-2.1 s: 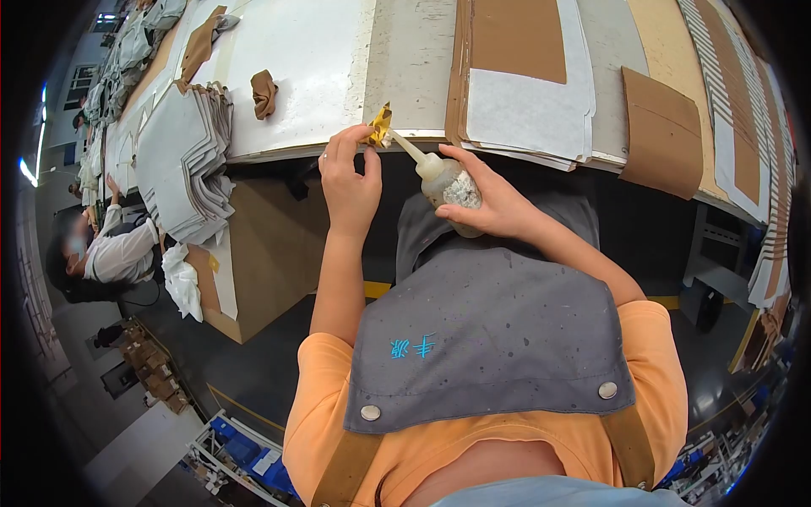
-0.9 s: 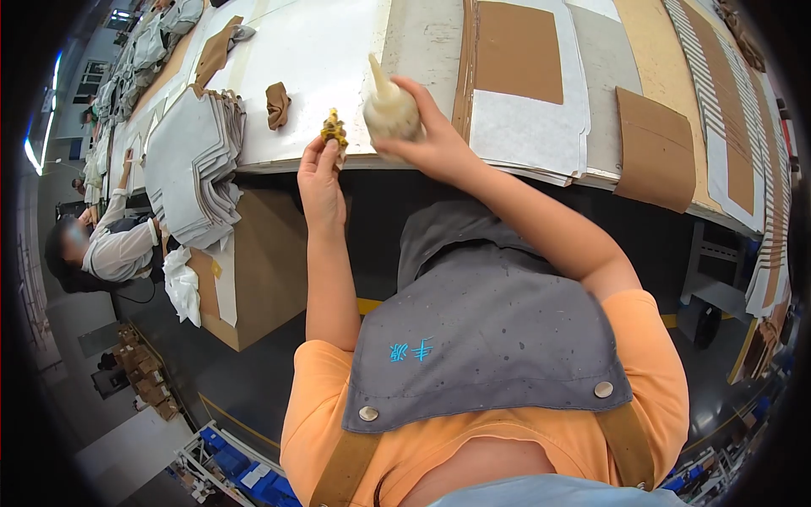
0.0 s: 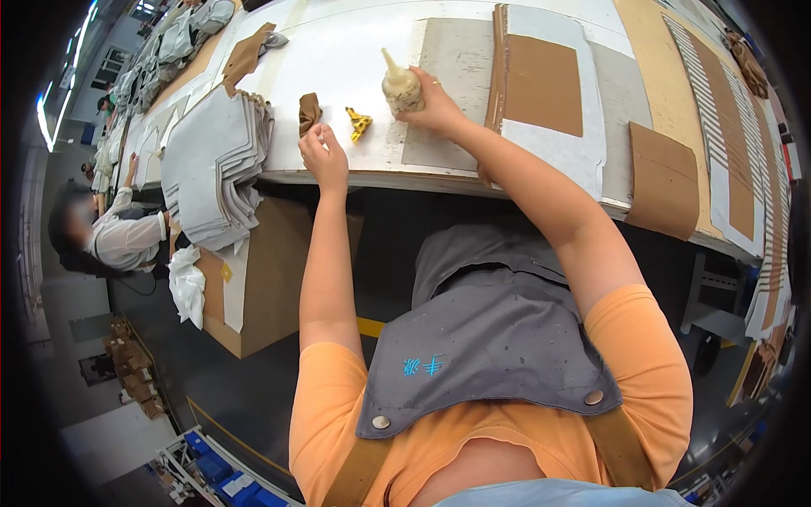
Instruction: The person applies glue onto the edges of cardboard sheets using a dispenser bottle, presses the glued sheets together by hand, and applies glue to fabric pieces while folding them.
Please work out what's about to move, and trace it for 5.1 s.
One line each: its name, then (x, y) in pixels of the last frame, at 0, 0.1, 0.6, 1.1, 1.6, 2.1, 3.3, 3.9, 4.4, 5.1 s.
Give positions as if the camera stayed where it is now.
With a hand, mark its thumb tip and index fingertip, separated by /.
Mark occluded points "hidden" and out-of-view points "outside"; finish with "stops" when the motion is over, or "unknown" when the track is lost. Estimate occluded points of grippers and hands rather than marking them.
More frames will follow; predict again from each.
translucent glue bottle: (402, 89) (403, 89) (409, 106) (421, 179) (429, 227) (434, 234) (508, 59) (390, 88) stops
crumpled brown fabric scrap: (309, 112) (309, 112) (308, 109) (320, 126) (352, 161) (357, 163) (298, 127) (303, 125) stops
left hand: (328, 130)/(321, 127) (314, 126)/(299, 126) (317, 118)/(294, 107) (310, 141)/(323, 126) (364, 184)/(346, 156) (379, 188)/(362, 160) (306, 128)/(297, 125) (192, 148)/(183, 84) unknown
right hand: (398, 118)/(412, 68) (399, 118)/(411, 69) (405, 139)/(418, 88) (426, 213)/(418, 142) (437, 255)/(420, 192) (439, 249)/(418, 203) (519, 71)/(510, 47) (386, 113)/(411, 61) (493, 104)/(498, 74) (603, 128)/(599, 101)

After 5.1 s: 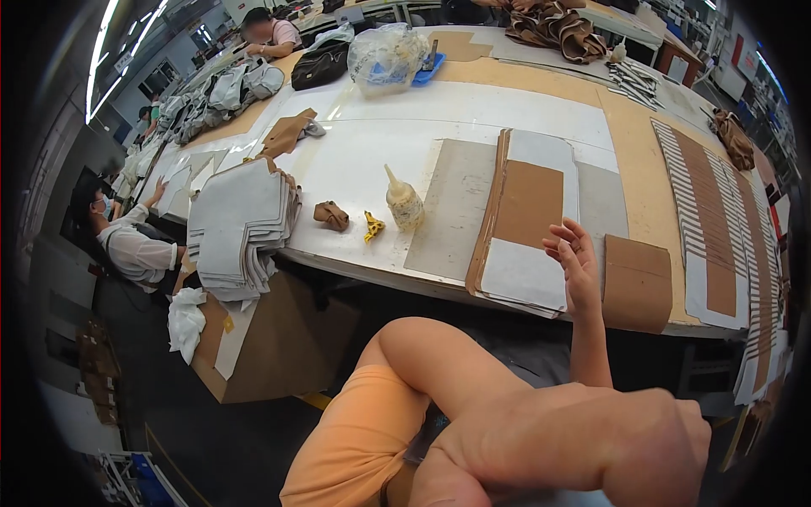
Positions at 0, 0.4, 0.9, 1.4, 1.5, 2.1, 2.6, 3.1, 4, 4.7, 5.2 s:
right hand: (565, 244)/(566, 221) (587, 250)/(587, 229) (605, 259)/(606, 238) (625, 276)/(625, 256) (633, 280)/(634, 261) (669, 341)/(680, 294) (619, 385)/(676, 347) (629, 369)/(673, 310) (595, 304)/(598, 289) (604, 263)/(591, 254) (610, 259)/(597, 251)

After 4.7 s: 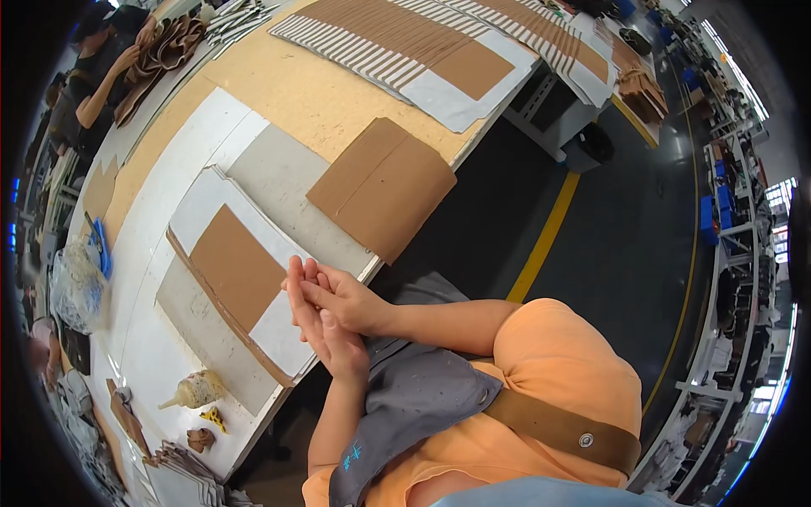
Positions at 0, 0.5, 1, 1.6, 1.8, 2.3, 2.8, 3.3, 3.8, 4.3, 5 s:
white panel with brown patch: (241, 266) (241, 266) (241, 266) (241, 266) (241, 266) (241, 266) (241, 266) (235, 271) (223, 261) (219, 267) (266, 280)
left hand: (322, 313)/(291, 267) (313, 309)/(290, 267) (371, 315)/(358, 273) (378, 326)/(362, 284) (377, 322)/(363, 288) (321, 378)/(325, 365) (328, 367)/(333, 354) (276, 346)/(286, 325) (272, 327)/(259, 311) (254, 343)/(252, 325) (239, 409)/(211, 380)
right hand: (301, 285)/(287, 287) (300, 278)/(286, 281) (313, 250)/(314, 286) (310, 278)/(316, 305) (301, 262)/(305, 295) (319, 345)/(298, 343) (311, 344)/(306, 340) (291, 341)/(287, 338) (285, 301)/(267, 285) (288, 269)/(275, 232) (324, 181)/(315, 162)

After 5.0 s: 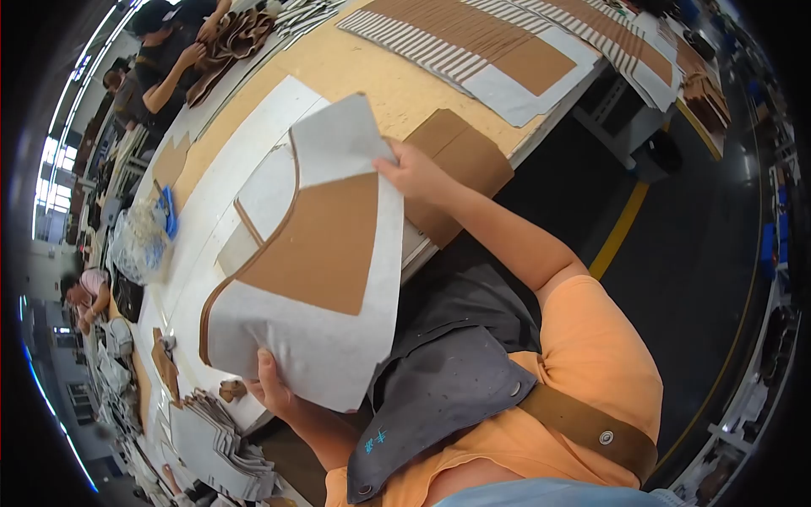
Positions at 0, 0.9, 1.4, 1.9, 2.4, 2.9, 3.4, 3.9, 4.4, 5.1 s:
white panel with brown patch: (319, 247) (542, 71) stops
left hand: (266, 352)/(249, 324) (496, 88)/(483, 75) (503, 97)/(493, 91) (505, 99)/(496, 95) (520, 119)/(495, 113) (491, 169)/(490, 155) (285, 253)/(310, 239) (247, 274)/(268, 296) (287, 320)/(294, 286) (236, 336)/(280, 327)
right hand: (379, 162)/(373, 145) (596, 65)/(598, 63) (588, 65)/(590, 62) (588, 61)/(588, 59) (592, 55)/(613, 60) (520, 74)/(509, 60) (321, 287)/(292, 248) (321, 338)/(284, 331) (304, 298)/(272, 272) (295, 323)/(261, 294)

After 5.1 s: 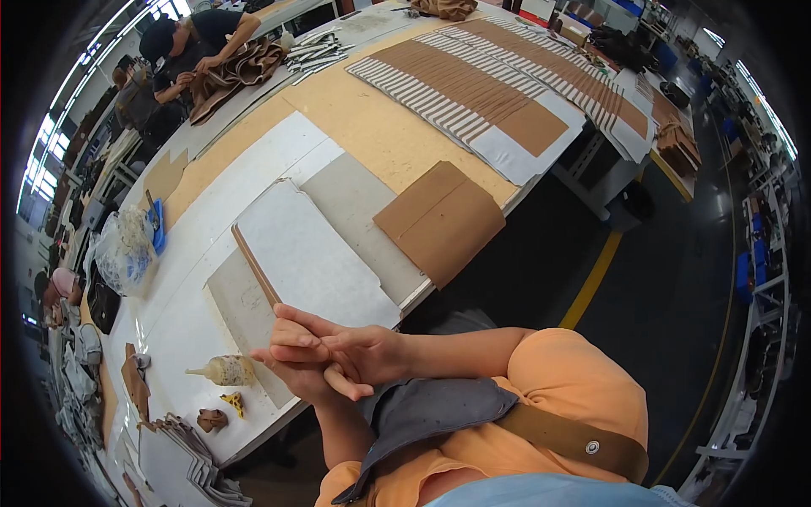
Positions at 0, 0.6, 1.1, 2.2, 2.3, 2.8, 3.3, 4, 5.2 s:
left hand: (251, 353)/(302, 346) (282, 333)/(316, 332) (279, 310)/(305, 345) (341, 311)/(331, 299) (338, 311)/(331, 302) (327, 306)/(333, 304) (338, 310)/(328, 295) (325, 310)/(337, 308) (363, 359)/(367, 358)
right hand: (327, 340)/(282, 313) (343, 324)/(303, 294) (336, 384)/(305, 333) (363, 354)/(343, 330) (364, 353)/(346, 329) (363, 356)/(347, 334) (365, 357)/(343, 331) (374, 366)/(352, 346) (413, 365)/(388, 366)

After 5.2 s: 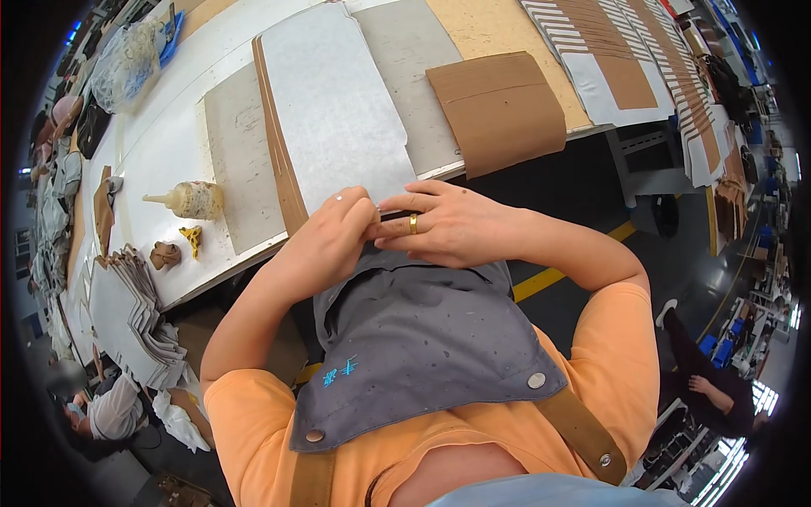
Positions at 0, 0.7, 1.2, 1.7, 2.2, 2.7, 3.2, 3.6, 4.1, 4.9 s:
translucent glue bottle: (194, 200) (194, 200) (194, 200) (194, 200) (194, 200) (194, 200) (194, 200) (194, 200) (188, 201) (363, 165)
left hand: (358, 228)/(364, 229) (357, 246)/(359, 250) (405, 191)/(406, 156) (428, 163)/(425, 148) (418, 173)/(414, 171) (361, 176)/(360, 171) (370, 206)/(374, 203) (286, 207)/(290, 202) (195, 193)/(173, 204) (160, 230)/(153, 254)
right hand: (414, 257)/(384, 247) (442, 202)/(419, 177) (469, 114)/(446, 96) (444, 132)/(421, 117) (441, 144)/(419, 129) (428, 161)/(401, 148) (435, 155)/(415, 141) (404, 160)/(386, 145) (400, 162)/(381, 147) (379, 148)/(349, 155)

